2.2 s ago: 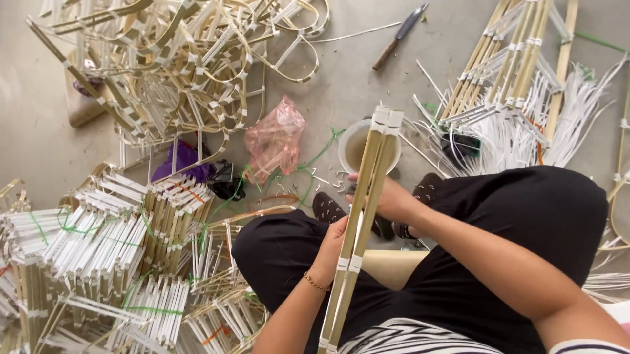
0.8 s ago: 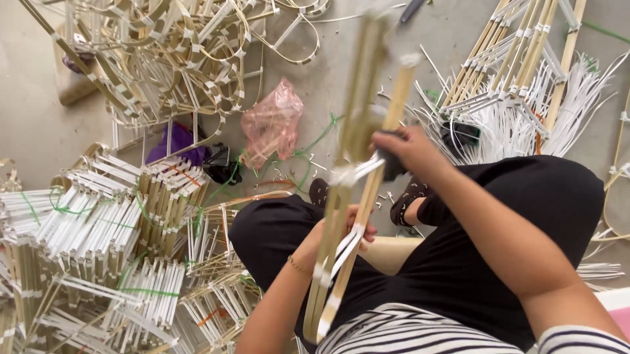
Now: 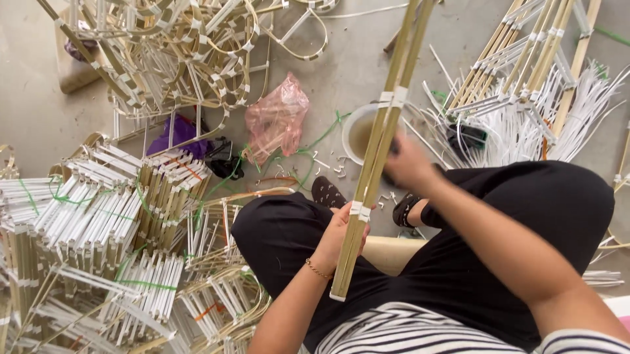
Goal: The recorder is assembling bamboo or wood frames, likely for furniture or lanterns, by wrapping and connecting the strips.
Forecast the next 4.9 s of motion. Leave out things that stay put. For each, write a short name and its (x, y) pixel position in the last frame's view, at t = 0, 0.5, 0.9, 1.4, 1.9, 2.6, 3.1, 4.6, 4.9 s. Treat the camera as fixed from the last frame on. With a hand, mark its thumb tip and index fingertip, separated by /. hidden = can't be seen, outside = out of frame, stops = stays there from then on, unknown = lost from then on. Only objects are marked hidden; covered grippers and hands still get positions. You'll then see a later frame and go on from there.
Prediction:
bunch of U-shaped bamboo frames: (384, 133) (378, 139) (396, 139) (381, 132) (391, 99) (390, 102) (392, 101) (365, 93) (361, 97)
dark gray cloth glove: (391, 162) (389, 178) (403, 171) (386, 204) (410, 156) (393, 177) (382, 201) (386, 170) (381, 178)
left hand: (365, 218)/(373, 207) (364, 226)/(369, 210) (361, 220)/(369, 211) (365, 227)/(372, 210) (360, 221)/(365, 210) (362, 220)/(364, 213) (361, 218)/(365, 195) (366, 218)/(376, 200) (368, 217)/(369, 205)
right hand: (370, 163)/(376, 142) (368, 154)/(374, 133) (371, 149)/(376, 146) (363, 174)/(367, 156) (403, 142)/(394, 132) (371, 171)/(372, 147) (364, 188)/(368, 163) (374, 159)/(375, 146) (368, 176)/(370, 155)

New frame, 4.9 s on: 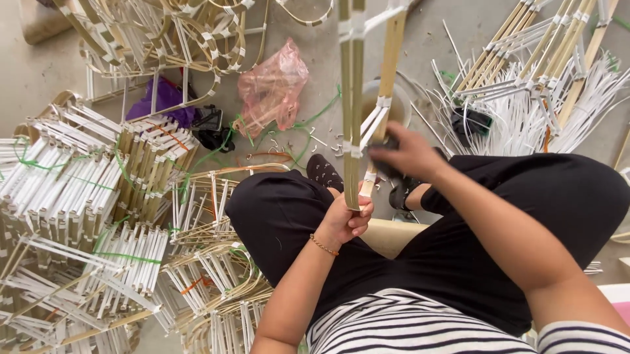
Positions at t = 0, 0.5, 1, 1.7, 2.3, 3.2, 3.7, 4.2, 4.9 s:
bunch of U-shaped bamboo frames: (369, 69) (357, 65) (329, 110) (332, 89) (319, 75) (455, 78) (437, 77) (406, 126) (402, 176)
dark gray cloth glove: (386, 157) (398, 135) (376, 163) (375, 172) outside outside stops
left hand: (367, 197)/(368, 186) (361, 192)/(368, 169) (361, 189)/(364, 167) (363, 186)/(362, 187) (370, 186)/(378, 165) (367, 183)/(337, 153) (363, 180)/(349, 155) (319, 142)/(322, 107) (293, 156)/(298, 127)
right hand: (371, 155)/(373, 133) (388, 127)/(388, 123) (368, 163)/(366, 148) (364, 167)/(363, 146) outside (535, 117)/(499, 137) (499, 111)/(487, 96) (478, 145)/(466, 135) (469, 191)/(466, 170)

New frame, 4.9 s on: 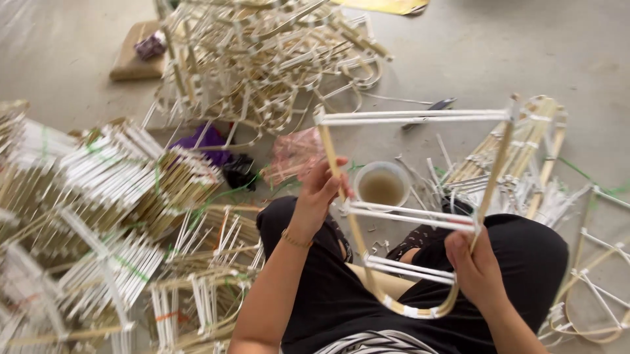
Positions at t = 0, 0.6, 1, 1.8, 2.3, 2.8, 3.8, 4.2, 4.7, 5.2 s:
bunch of U-shaped bamboo frames: (411, 216) (435, 229) (482, 189) hidden hidden hidden hidden hidden hidden hidden
bunch of U-shaped bamboo frames: (517, 148) (517, 148) (517, 148) (517, 148) (545, 134) (595, 128) (483, 171) (447, 149) (436, 147) (430, 145)
left hand: (340, 179)/(346, 163) (388, 243)/(384, 210) (393, 243)/(396, 224) (370, 241)/(374, 224) (358, 239)/(357, 219) (359, 226)/(356, 209) (391, 190)/(390, 181) (368, 196)/(375, 196) (365, 199)/(377, 203) (367, 192)/(382, 201)
right hand: (455, 242)/(452, 228) (465, 229)/(446, 222) (513, 211)/(495, 204) (525, 204)/(529, 200) (562, 211)/(575, 206) (575, 236)/(579, 234) unknown

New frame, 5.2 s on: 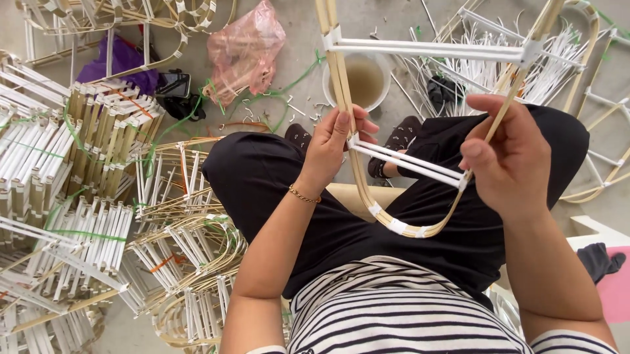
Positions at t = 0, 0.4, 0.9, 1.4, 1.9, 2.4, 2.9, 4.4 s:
bunch of U-shaped bamboo frames: (430, 49) (412, 64) (379, 105) (399, 138) (383, 145) (557, 185) (577, 124) (393, 67)
dark gray cloth glove: (598, 261) (598, 261) (598, 261) (598, 261) (598, 261) (598, 261) (598, 261) (402, 114)
left hand: (343, 113)/(364, 117) (343, 111)/(369, 117) (296, 91)/(313, 76) (334, 134)/(333, 131) (319, 137)/(323, 126) (354, 186)/(367, 167) (382, 212)/(396, 194) (366, 174)/(369, 167)
right hand: (467, 137)/(475, 103) (436, 168)/(456, 120) (443, 140)/(436, 111) (488, 106)/(472, 79) (484, 114)/(465, 85) outside/(624, 38) outside/(629, 25) (381, 125)/(414, 83)

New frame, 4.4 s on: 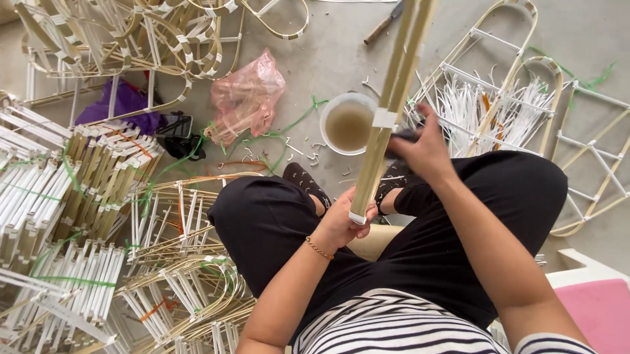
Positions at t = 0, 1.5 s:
bunch of U-shaped bamboo frames: (392, 98) (411, 114)
left hand: (370, 198)/(372, 191) (360, 188)/(371, 198)
right hand: (382, 150)/(411, 110) (382, 153)/(390, 112)

